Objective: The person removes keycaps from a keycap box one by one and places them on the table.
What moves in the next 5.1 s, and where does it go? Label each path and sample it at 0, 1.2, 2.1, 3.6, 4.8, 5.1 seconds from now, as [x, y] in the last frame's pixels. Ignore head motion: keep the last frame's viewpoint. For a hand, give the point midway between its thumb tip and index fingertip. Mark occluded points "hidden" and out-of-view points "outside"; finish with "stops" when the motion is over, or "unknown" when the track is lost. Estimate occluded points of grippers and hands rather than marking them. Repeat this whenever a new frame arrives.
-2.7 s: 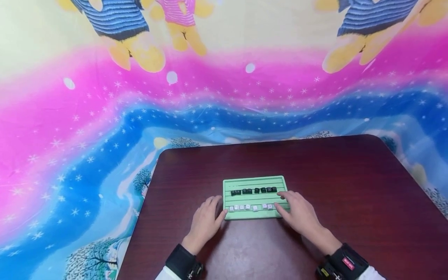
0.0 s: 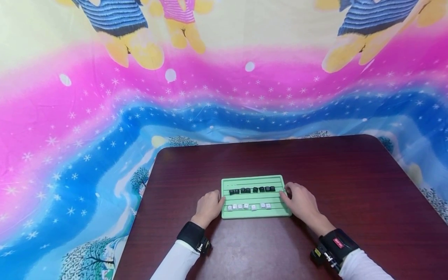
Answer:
white keycap: [268, 206] [268, 206] [267, 206] [267, 203] [245, 219] [237, 222]
right hand: [286, 191] [277, 193] [269, 206] [269, 205] [246, 222] [238, 224]

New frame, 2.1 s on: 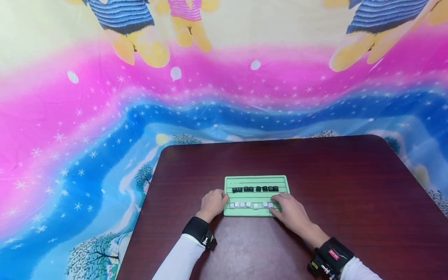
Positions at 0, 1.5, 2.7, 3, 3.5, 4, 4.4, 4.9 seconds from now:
white keycap: [271, 205] [271, 202] [248, 218] [241, 220] [228, 224] stops
right hand: [273, 206] [273, 204] [250, 221] [242, 223] [230, 225] stops

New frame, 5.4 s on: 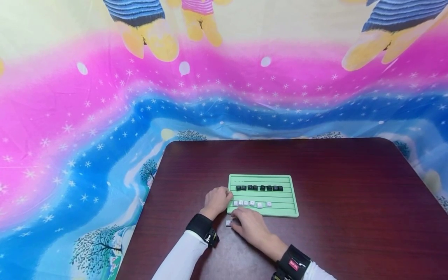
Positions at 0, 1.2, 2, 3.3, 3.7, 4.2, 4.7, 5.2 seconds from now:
right hand: [234, 221] [252, 209] [262, 202] [269, 205] stops

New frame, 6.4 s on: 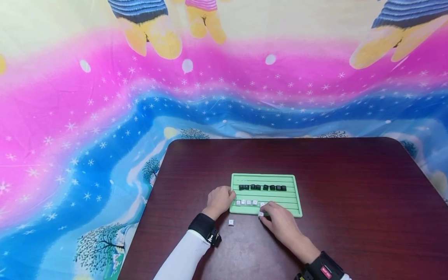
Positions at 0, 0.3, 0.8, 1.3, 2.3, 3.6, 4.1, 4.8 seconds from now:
white keycap: [261, 214] [258, 216] [252, 221] [246, 225] [238, 226] stops
right hand: [263, 216] [260, 219] [253, 223] [247, 226] [240, 227] [239, 227] [241, 224] [248, 217]

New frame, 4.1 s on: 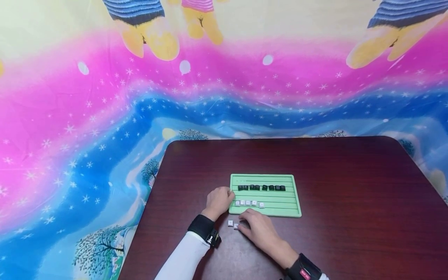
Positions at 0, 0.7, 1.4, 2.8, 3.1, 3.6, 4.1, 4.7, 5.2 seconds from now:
right hand: [241, 224] [247, 217] [253, 211] [264, 206] stops

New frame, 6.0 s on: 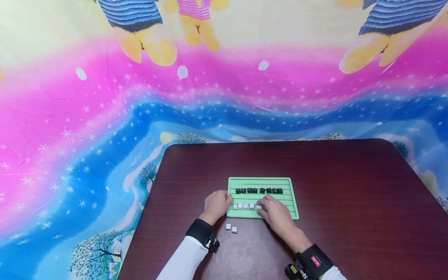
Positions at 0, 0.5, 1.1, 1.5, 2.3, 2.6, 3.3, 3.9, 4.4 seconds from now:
white keycap: [259, 207] [257, 209] [253, 212] [248, 217] [244, 226] [243, 229] stops
right hand: [259, 208] [257, 210] [253, 214] [249, 219] [244, 228] [243, 231] [241, 233] [241, 232] [243, 228]

